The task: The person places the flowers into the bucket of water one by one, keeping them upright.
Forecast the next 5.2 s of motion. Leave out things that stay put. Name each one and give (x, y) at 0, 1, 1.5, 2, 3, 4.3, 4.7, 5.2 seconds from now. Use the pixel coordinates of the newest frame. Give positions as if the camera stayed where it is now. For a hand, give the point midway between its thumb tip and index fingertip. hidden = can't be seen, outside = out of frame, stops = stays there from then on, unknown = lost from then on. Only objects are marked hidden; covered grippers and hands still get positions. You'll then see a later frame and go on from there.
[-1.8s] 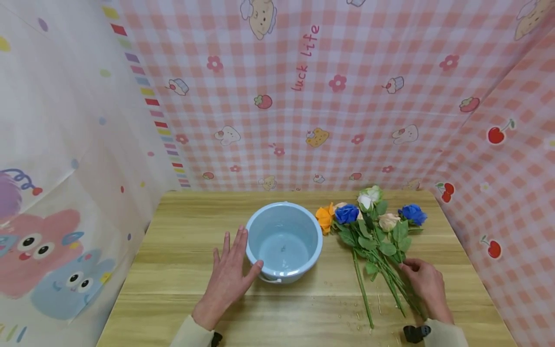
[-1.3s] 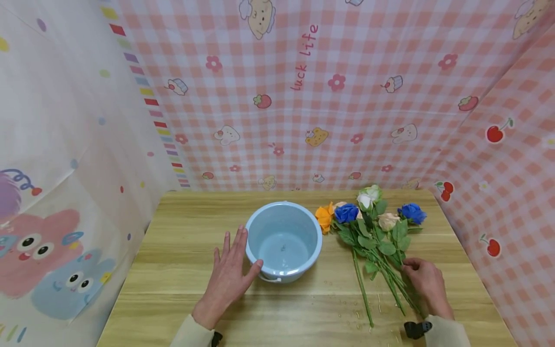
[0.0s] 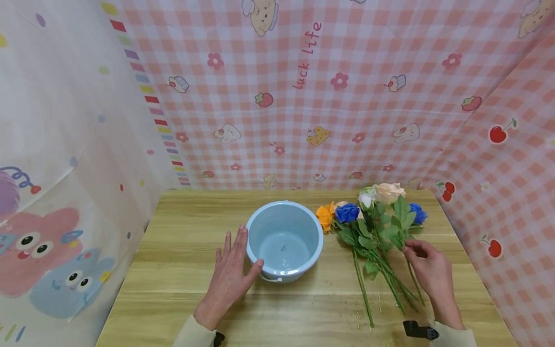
peach rose: (400, 224) (373, 204) (352, 192) (332, 184) (288, 184) (275, 208) (273, 210) (271, 212)
right hand: (397, 242) (370, 225) (350, 217) (332, 209) (289, 207) (277, 225) (275, 227) (273, 228)

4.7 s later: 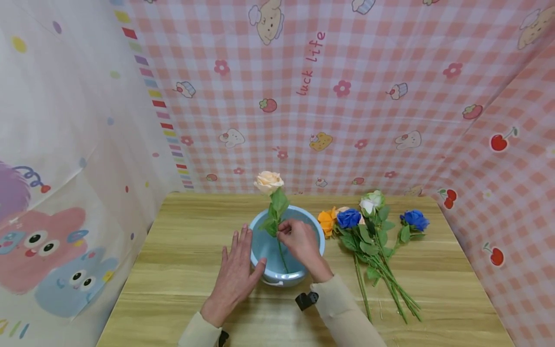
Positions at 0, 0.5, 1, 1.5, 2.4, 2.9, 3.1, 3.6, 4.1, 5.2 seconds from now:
right hand: (277, 230) (275, 232) (276, 235) (276, 232) (309, 224) (341, 230) (354, 232) (380, 239) (389, 244) (379, 249)

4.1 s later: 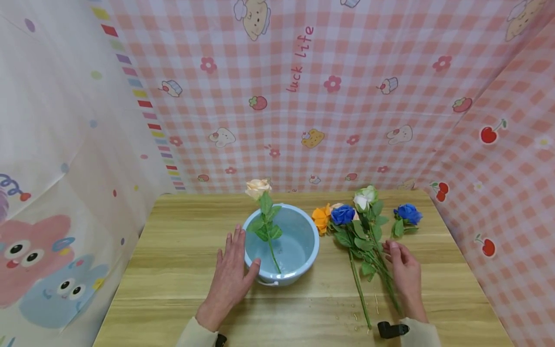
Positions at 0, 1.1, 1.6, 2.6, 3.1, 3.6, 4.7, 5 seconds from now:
white rose: (371, 233) (371, 233) (371, 234) (380, 222) (382, 214) (377, 210) (356, 195) (348, 191)
right hand: (383, 239) (373, 245) (370, 250) (379, 240) (379, 232) (373, 229) (351, 218) (344, 215)

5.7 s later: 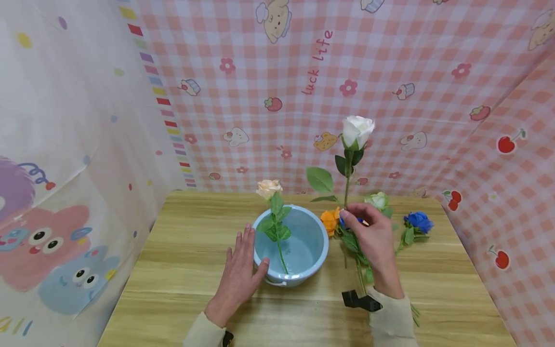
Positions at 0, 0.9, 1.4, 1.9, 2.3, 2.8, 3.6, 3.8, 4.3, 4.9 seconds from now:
white rose: (348, 182) (316, 176) (302, 186) (299, 196) (294, 200) (287, 204) (283, 209) stops
right hand: (340, 208) (310, 203) (298, 207) (293, 214) (290, 217) (285, 223) (282, 230) (282, 232) (282, 234) (282, 223)

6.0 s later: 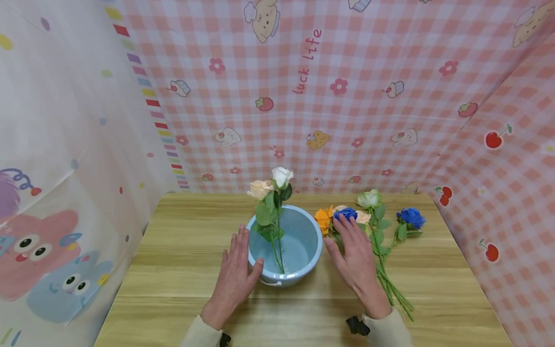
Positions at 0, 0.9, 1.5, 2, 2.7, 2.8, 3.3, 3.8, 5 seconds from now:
orange rose: (340, 237) (340, 237) (340, 237) (340, 237) (340, 237) (340, 237) (348, 243) (350, 241) (352, 232)
right hand: (327, 226) (360, 243) (374, 251) (375, 259) (375, 267) (376, 267) (377, 268) (375, 266) (372, 261)

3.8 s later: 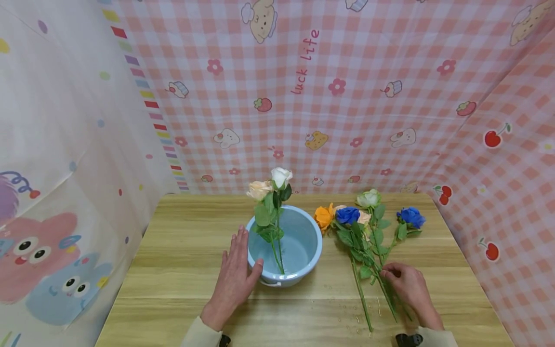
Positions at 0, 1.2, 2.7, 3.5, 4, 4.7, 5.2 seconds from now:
orange rose: (349, 241) (351, 232) (354, 198) (354, 172) (337, 157) (308, 156) (301, 166)
right hand: (375, 266) (372, 261) (361, 241) (348, 225) (332, 215) (307, 213) (296, 220)

